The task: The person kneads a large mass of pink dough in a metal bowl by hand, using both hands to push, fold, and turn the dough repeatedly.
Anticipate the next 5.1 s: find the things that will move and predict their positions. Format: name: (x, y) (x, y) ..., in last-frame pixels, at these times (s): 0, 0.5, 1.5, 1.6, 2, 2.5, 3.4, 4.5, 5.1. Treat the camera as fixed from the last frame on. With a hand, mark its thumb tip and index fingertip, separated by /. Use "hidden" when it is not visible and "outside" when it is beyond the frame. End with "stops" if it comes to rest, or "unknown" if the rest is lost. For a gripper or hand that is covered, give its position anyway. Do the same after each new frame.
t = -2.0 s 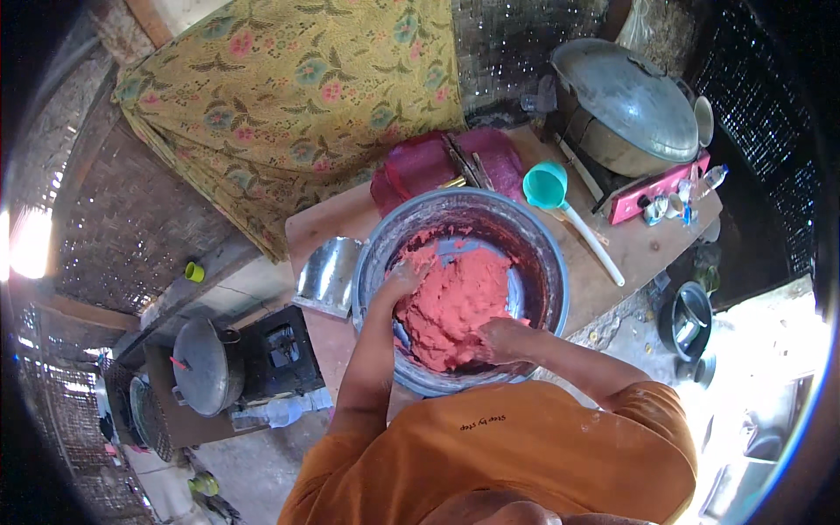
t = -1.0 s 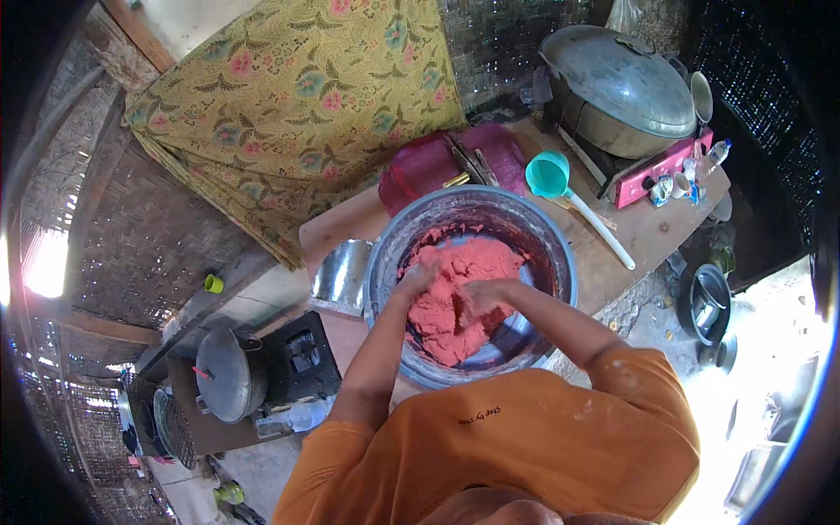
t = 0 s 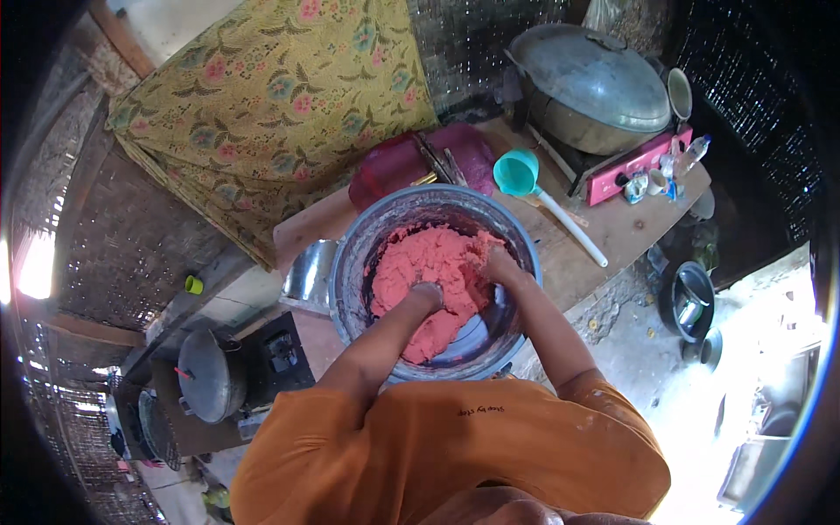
pink dough: (430, 285) (434, 295) (425, 292) (423, 293) (428, 295) (428, 291) (432, 289) (419, 299) (424, 301)
left hand: (441, 299)/(435, 294) (434, 288)/(433, 270) (419, 356)/(419, 332) (409, 358)/(413, 333) (427, 306)/(435, 290) (437, 318)/(430, 298) (426, 244)/(421, 236) (408, 304)/(402, 295) (406, 271)/(395, 267)
right hand: (473, 257)/(477, 247) (470, 255)/(470, 247) (477, 241)/(472, 237) (477, 243)/(470, 238) (480, 251)/(472, 241) (477, 252)/(468, 246) (474, 266)/(467, 250) (430, 326)/(450, 315) (429, 295)/(432, 292)

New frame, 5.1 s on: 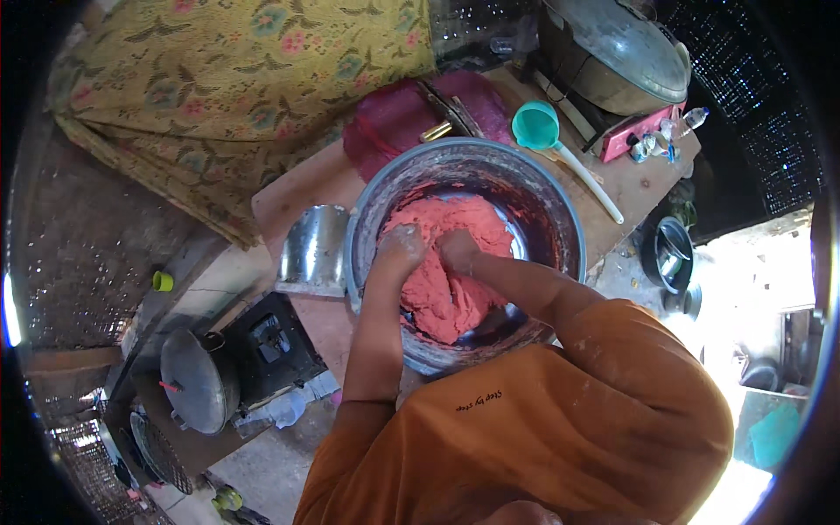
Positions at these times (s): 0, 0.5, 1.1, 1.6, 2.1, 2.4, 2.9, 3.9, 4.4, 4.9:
pink dough: (446, 265) (454, 266) (456, 258) (467, 264) (472, 266) (465, 265) (463, 260) (468, 254) (460, 256) (460, 261)
left hand: (430, 233)/(412, 230) (434, 217)/(415, 218) (437, 220)/(418, 219) (442, 217)/(426, 214) (443, 226)/(428, 224) (440, 221)/(420, 222) (435, 218)/(417, 218) (454, 234)/(440, 232) (440, 224)/(423, 220) (443, 220)/(417, 213)
right hand: (445, 258)/(447, 254) (464, 297)/(462, 283) (417, 307)/(420, 291) (490, 328)/(487, 308) (490, 274)/(489, 249) (457, 241)/(457, 229) (458, 264)/(467, 254) (491, 249)/(490, 236) (479, 246)/(475, 234) (482, 247)/(478, 239)

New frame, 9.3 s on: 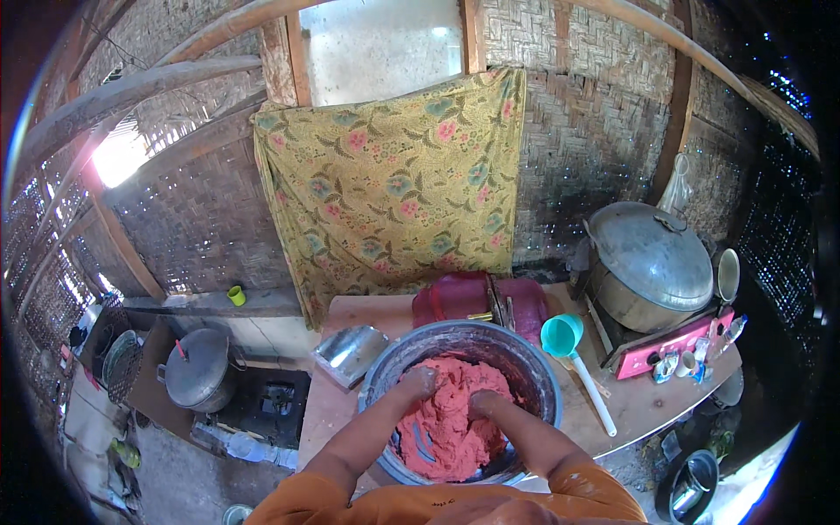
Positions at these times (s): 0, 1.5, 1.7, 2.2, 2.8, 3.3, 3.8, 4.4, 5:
right hand: (473, 416)/(476, 408) (472, 414)/(474, 408) (474, 414)/(475, 409) (475, 416)/(475, 410) (475, 415)/(475, 410) (473, 416)/(474, 410) (472, 415)/(474, 408) (476, 414)/(477, 408) (463, 381)/(455, 363)

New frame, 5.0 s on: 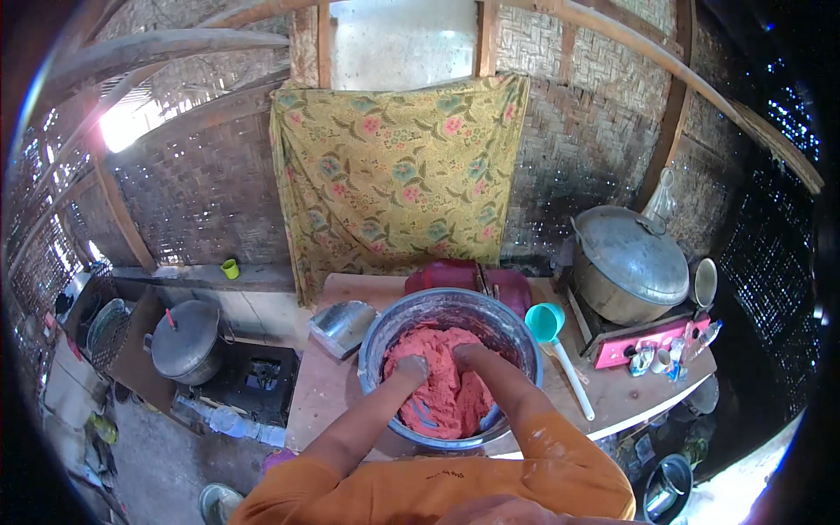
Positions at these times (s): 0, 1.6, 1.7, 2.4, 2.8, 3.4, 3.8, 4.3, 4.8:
pink dough: (441, 382) (435, 398) (437, 399) (431, 398) (432, 396) (442, 403) (433, 392) (434, 401) (437, 389)
left hand: (427, 370)/(423, 370) (437, 350)/(430, 345) (442, 350)/(433, 346) (441, 387)/(414, 397) (422, 443)/(416, 426) (440, 372)/(435, 365) (396, 431)/(397, 417) (418, 373)/(420, 368) (421, 394)/(417, 379)
right hand: (452, 360)/(446, 343) (439, 356)/(449, 347) (441, 355)/(450, 349) (444, 401)/(449, 404) (484, 434)/(482, 429) (466, 371)/(467, 363) (443, 431)/(446, 424) (439, 383)/(446, 374) (477, 350)/(471, 341)

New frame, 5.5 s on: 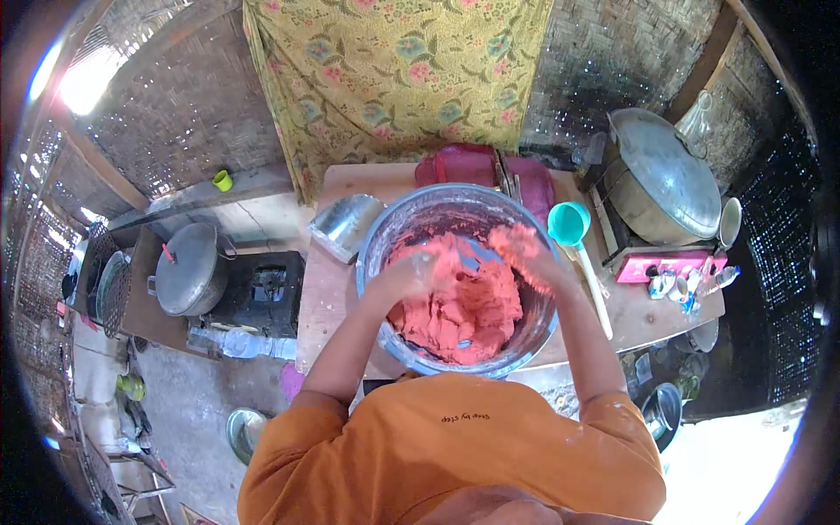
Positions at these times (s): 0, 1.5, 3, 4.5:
left hand: (454, 279)/(455, 259) (424, 209)/(426, 202) (427, 224)/(431, 218) (431, 232)/(430, 225)
right hand: (503, 243)/(495, 234) (405, 262)/(404, 257) (454, 284)/(455, 280) (483, 309)/(463, 320)

